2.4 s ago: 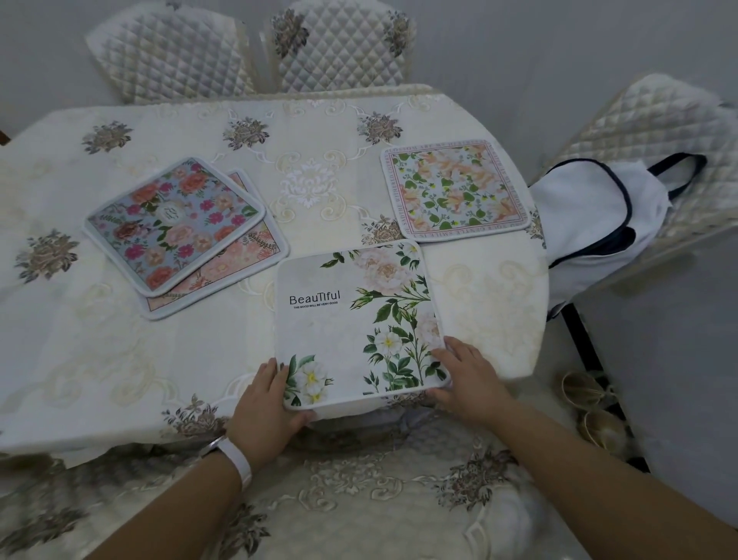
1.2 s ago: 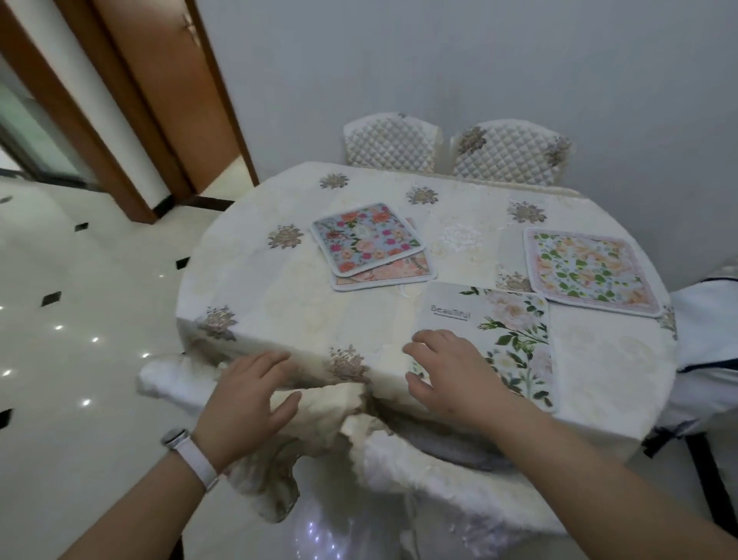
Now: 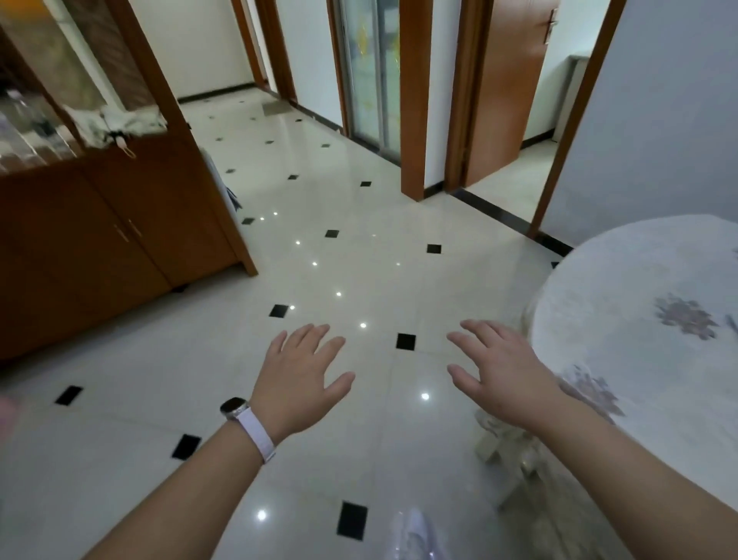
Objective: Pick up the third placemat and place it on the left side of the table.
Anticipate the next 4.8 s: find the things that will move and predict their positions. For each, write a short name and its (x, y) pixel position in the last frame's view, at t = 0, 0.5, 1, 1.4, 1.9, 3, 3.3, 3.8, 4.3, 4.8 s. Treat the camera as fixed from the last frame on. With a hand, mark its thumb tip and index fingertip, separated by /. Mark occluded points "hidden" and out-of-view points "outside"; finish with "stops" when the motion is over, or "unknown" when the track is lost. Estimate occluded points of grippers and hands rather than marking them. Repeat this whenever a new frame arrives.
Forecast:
left hand: (351, 371)/(343, 338) (351, 253)/(351, 241) (356, 202)/(363, 198) (416, 173)/(428, 175) (545, 174)/(561, 168) outside outside outside outside outside
right hand: (451, 367)/(451, 335) (428, 250)/(430, 232) (405, 202)/(413, 192) (454, 184)/(470, 175) (583, 200)/(605, 195) outside outside outside outside outside

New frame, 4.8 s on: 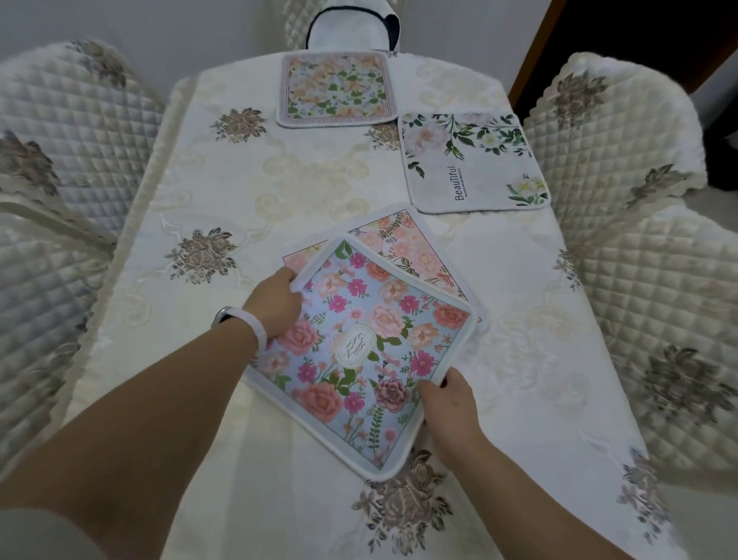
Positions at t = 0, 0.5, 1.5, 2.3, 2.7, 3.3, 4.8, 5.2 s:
blue floral placemat: (357, 349) (367, 394) outside outside outside outside (105, 185) (138, 152)
left hand: (293, 289)/(296, 287) (272, 376)/(262, 374) unknown
right hand: (422, 381)/(420, 372) (468, 418)/(465, 412) outside outside outside outside (15, 210)/(19, 195) (74, 169)/(79, 155)

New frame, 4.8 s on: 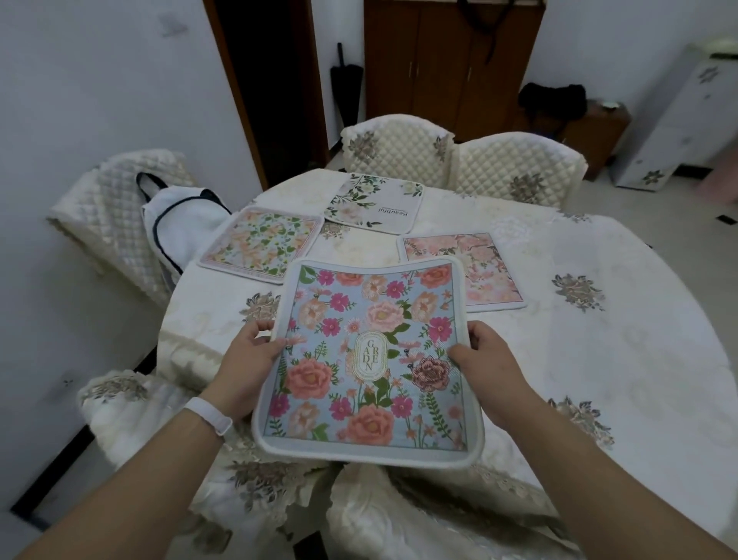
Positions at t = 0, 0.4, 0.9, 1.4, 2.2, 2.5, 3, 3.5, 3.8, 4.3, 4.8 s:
blue floral placemat: (370, 357) (336, 340) (276, 324) (293, 348) (328, 356) (325, 354) (316, 353) (317, 353) (317, 352) (317, 350) (314, 345)
left hand: (293, 339)/(282, 332) (258, 317)/(248, 311) (199, 292)/(195, 285) (227, 309)/(226, 304) (265, 320)/(268, 313) (261, 317)/(265, 312) (249, 320)/(252, 317) (249, 337)/(255, 325) (248, 372)/(257, 338) (240, 385)/(253, 341) (236, 373)/(248, 338)
right hand: (450, 345)/(445, 334) (401, 328)/(396, 316) (302, 316)/(301, 309) (318, 341)/(323, 332) (365, 356)/(365, 346) (364, 355)/(369, 347) (357, 357)/(357, 358) (352, 365)/(367, 349) (328, 388)/(354, 361) (313, 408)/(349, 365) (315, 393)/(342, 372)

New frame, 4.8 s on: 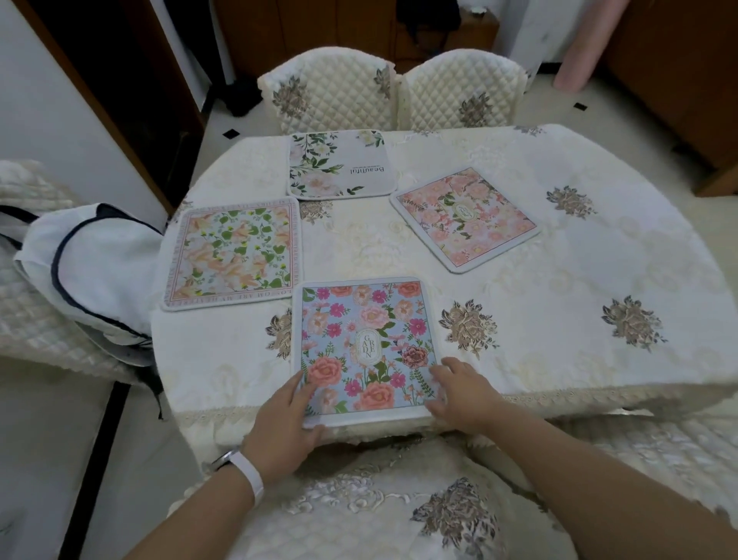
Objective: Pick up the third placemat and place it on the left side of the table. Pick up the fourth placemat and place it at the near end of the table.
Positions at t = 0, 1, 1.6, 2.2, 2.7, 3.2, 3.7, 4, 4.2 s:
left hand: (327, 422)/(313, 376) (466, 333)/(441, 305) (610, 313)/(582, 285) (693, 300)/(663, 273) outside outside outside outside outside
right hand: (426, 400)/(431, 365) (578, 302)/(567, 280) (705, 296)/(683, 273) outside outside outside outside outside outside

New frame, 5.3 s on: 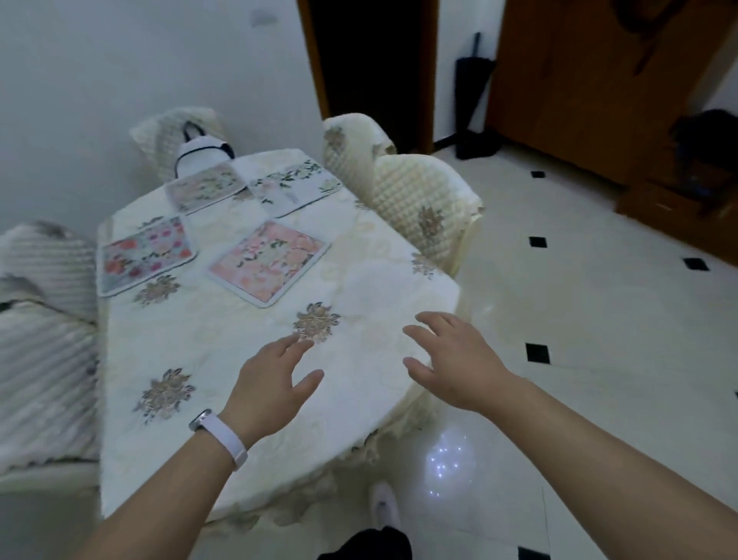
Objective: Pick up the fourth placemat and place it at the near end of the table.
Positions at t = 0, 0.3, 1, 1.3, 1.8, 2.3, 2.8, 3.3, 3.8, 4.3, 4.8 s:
pink floral placemat: (269, 261) (269, 261) (269, 261) (269, 261) (270, 262) (272, 262) (304, 259) (331, 238) (345, 239) (351, 250) (351, 254)
left hand: (319, 370)/(309, 342) (298, 347)/(289, 330) (255, 310)/(247, 312) (247, 296)/(237, 304) (249, 287)/(235, 295) (253, 292)/(241, 283) (274, 290)/(262, 278) (302, 266)/(291, 253) (326, 261)/(315, 253) (329, 275)/(315, 271) (335, 292)/(319, 286)
right hand: (407, 356)/(405, 326) (378, 318)/(377, 295) (325, 275)/(327, 264) (318, 261)/(322, 253) (311, 243)/(315, 237) (329, 249)/(323, 245) (358, 250)/(356, 247) (391, 237)/(389, 234) (403, 236)/(401, 231) (408, 245)/(406, 242) (408, 246)/(401, 239)

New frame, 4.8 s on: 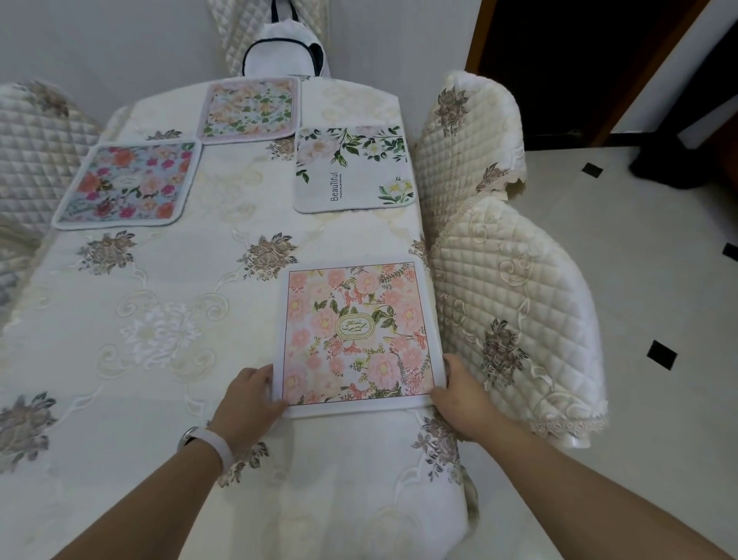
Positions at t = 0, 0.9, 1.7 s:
left hand: (286, 402)/(276, 373) (295, 416)/(276, 360) (293, 414)/(275, 358)
right hand: (433, 389)/(434, 362) (423, 408)/(434, 366) (419, 390)/(431, 367)

